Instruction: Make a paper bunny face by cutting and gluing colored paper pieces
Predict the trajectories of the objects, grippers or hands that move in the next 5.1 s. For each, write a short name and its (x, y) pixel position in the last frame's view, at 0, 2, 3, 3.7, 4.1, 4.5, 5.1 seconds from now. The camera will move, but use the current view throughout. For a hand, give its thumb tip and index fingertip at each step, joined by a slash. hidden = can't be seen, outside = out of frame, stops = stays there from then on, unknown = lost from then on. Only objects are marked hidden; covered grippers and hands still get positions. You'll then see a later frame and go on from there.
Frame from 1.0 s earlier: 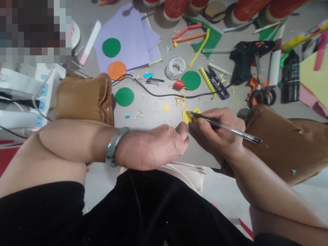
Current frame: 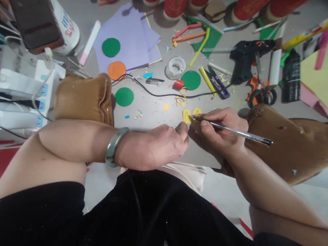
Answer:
clear ballpoint pen: (232, 130) (224, 101) hidden hidden hidden hidden hidden
green paper circle: (191, 80) (191, 80) (191, 80) (197, 75) (190, 79) stops
right hand: (200, 120)/(202, 120) (219, 74)/(229, 89) (188, 79)/(187, 72) (190, 80)/(188, 73) (188, 83)/(189, 84) (179, 98)/(175, 96) (192, 80)/(192, 85)

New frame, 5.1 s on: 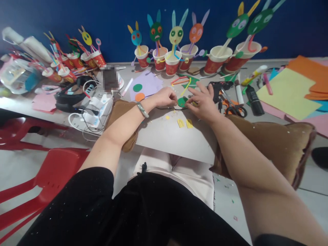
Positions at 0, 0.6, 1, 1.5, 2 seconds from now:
left hand: (174, 105)/(173, 107) (171, 108)/(172, 111) (148, 116)/(149, 118) (148, 117)/(148, 119) (149, 120)/(150, 123)
right hand: (185, 103)/(186, 106) (181, 105)/(180, 108) (183, 98)/(180, 98) (188, 110)/(188, 112) (181, 114)/(180, 115)

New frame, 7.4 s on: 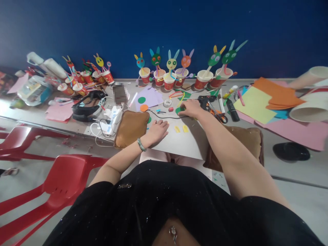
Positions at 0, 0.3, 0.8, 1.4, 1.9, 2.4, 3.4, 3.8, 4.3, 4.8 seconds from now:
green paper circle: (180, 111) (180, 111) (194, 101) (185, 123) (182, 128) (182, 134) (183, 138) (183, 136) (182, 135) (181, 129)
yellow paper bunny ear: (185, 128) (185, 128) (185, 129) hidden hidden hidden (168, 127) stops
left hand: (167, 132)/(168, 127) (164, 130)/(165, 125) (181, 145)/(186, 132) (171, 143)/(173, 130) (179, 128)/(177, 133) (180, 133)/(178, 137) (180, 138)/(178, 141) (181, 137)/(178, 140) (180, 135)/(178, 138) (180, 138)/(182, 128)
right hand: (178, 114)/(180, 109) (180, 110)/(181, 107) (194, 97)/(196, 100) (184, 119)/(189, 121) (185, 125)/(187, 126) (183, 130)/(187, 134) (185, 134)/(188, 138) (184, 131)/(188, 136) (183, 130)/(187, 135) (184, 125)/(186, 128)

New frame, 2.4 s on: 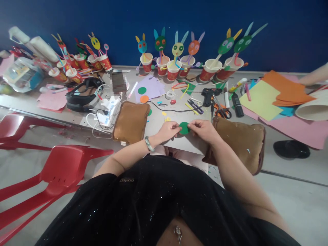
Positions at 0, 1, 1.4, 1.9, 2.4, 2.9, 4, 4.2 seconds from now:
left hand: (181, 127)/(179, 131) (182, 132)/(179, 135) (182, 130)/(179, 134) (181, 129)/(179, 132) (181, 132)/(183, 122) (187, 141)/(184, 129) stops
right hand: (185, 124)/(189, 127) (187, 128)/(189, 132) (186, 125)/(190, 129) (185, 124)/(189, 128) (185, 119)/(187, 121) (189, 112)/(190, 117) (230, 87)/(254, 83) (230, 80)/(249, 84)

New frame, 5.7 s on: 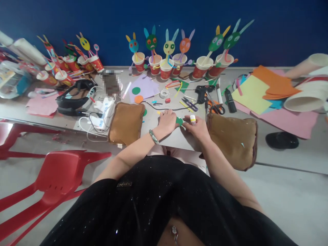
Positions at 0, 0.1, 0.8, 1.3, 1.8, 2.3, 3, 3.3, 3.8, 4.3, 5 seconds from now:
green paper circle: (179, 122) (179, 122) (177, 122) (177, 123) (175, 123) (183, 120) (191, 123) (187, 121) (187, 123) (187, 130) (186, 132)
yellow and white glue stick: (193, 120) (194, 120) (194, 124) (194, 126) (194, 126) (200, 124) (192, 139) (202, 139) (207, 131) (204, 129) (205, 132)
left hand: (178, 123)/(174, 119) (178, 123)/(174, 118) (177, 123)/(176, 117) (176, 123)/(177, 117) (175, 124)/(175, 119) (183, 115)/(178, 116) (189, 111)/(181, 123) (190, 114)/(176, 121) (188, 112)/(178, 117) (190, 119)/(178, 127) (188, 125)/(178, 127)
right hand: (181, 123)/(184, 118) (181, 124)/(184, 117) (181, 125)/(183, 118) (181, 125)/(183, 118) (180, 126)/(183, 119) (183, 121)/(189, 124) (189, 128)/(185, 127) (192, 126)/(196, 125) (187, 124)/(190, 127) (184, 125)/(188, 129) (184, 126)/(187, 130)

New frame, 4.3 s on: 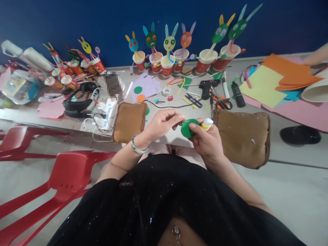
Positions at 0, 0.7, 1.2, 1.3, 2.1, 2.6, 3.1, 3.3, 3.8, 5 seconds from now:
green paper circle: (190, 128) (189, 129) (188, 131) (189, 130) (189, 122) (185, 119) (190, 127) stops
yellow and white glue stick: (206, 125) (207, 127) (206, 129) (207, 129) (202, 133) (200, 131) (213, 128) (209, 125) (206, 128) (204, 129)
left hand: (193, 115)/(181, 125) (191, 122)/(181, 124) (194, 123)/(182, 127) (194, 123)/(183, 127) (190, 123)/(187, 124) (185, 124)/(188, 126) (186, 123)/(184, 125) (188, 122)/(183, 124) (186, 123)/(187, 121) (182, 119)/(179, 123)
right hand: (187, 122)/(192, 126) (187, 123)/(191, 127) (186, 126)/(191, 129) (187, 126)/(191, 129) (185, 125)/(188, 122) (185, 125)/(185, 125) (193, 121)/(196, 120) (188, 124)/(192, 125) (186, 124)/(189, 129) (184, 126)/(189, 130)

